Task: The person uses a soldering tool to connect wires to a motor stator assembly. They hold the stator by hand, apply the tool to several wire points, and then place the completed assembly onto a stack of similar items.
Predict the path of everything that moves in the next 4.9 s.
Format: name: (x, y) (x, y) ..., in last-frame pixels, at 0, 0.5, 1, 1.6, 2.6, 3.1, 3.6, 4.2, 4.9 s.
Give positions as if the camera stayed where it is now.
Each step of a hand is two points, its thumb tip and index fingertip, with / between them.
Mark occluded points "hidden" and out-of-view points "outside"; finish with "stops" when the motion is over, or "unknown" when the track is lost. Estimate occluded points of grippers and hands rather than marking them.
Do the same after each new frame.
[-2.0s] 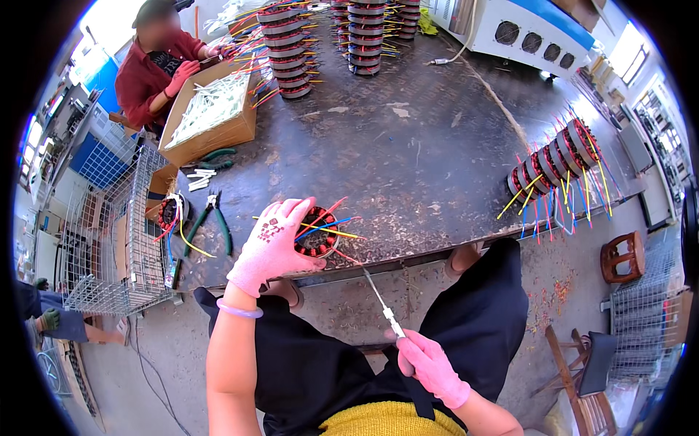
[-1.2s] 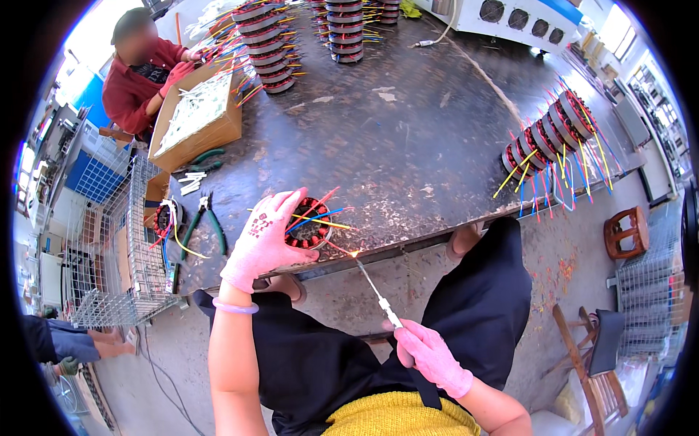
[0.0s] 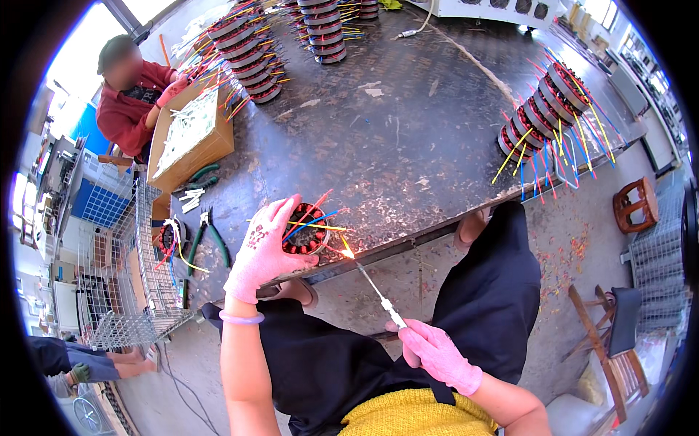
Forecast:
round motor stator with colored wires: (301, 229) (302, 229) (302, 230) (301, 229) (301, 230) (301, 229) (302, 229) (302, 231) (281, 213)

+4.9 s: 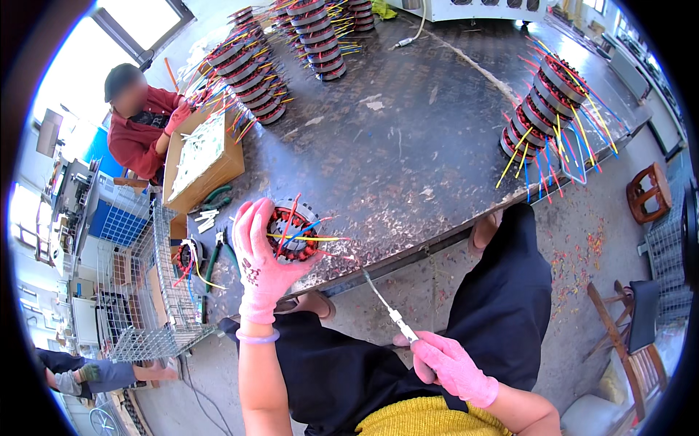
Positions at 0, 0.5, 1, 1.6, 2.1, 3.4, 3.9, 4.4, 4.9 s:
round motor stator with colored wires: (288, 231) (291, 231) (292, 231) (292, 232) (291, 232) (312, 255) stops
left hand: (313, 250)/(268, 200) (314, 251)/(268, 202) (315, 251)/(270, 201) (314, 250)/(269, 201) (313, 251)/(269, 201) (323, 284)/(313, 222) stops

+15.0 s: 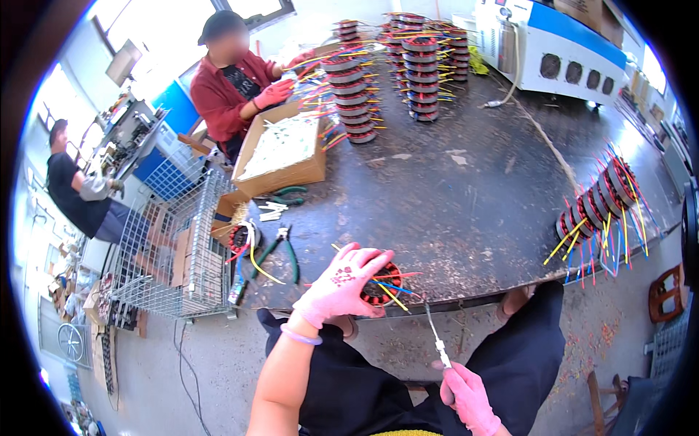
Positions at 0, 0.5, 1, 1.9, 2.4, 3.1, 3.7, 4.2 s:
right hand: (447, 371)/(433, 367) (450, 368)/(436, 373) (451, 369)/(446, 386) (442, 375)/(428, 368) stops

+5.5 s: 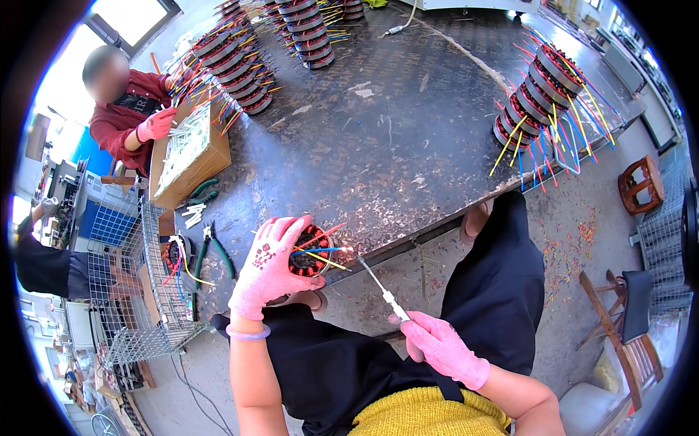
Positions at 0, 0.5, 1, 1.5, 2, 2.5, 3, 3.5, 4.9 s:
round motor stator with colored wires: (306, 251) (306, 251) (304, 253) (298, 253) (304, 264) (312, 277) (308, 254) (303, 256) (316, 245)
soldering torch with white neck and thin metal nozzle: (395, 306) (395, 306) (394, 306) (389, 295) (410, 305) (435, 316) (429, 297) (438, 284) (435, 285)
left hand: (317, 280)/(308, 219) (319, 281)/(309, 219) (316, 282)/(305, 221) (327, 268)/(316, 212) (410, 398)/(431, 360) (319, 332)/(311, 263) (322, 288)/(313, 222) (325, 289)/(308, 221) (329, 273)/(314, 212)

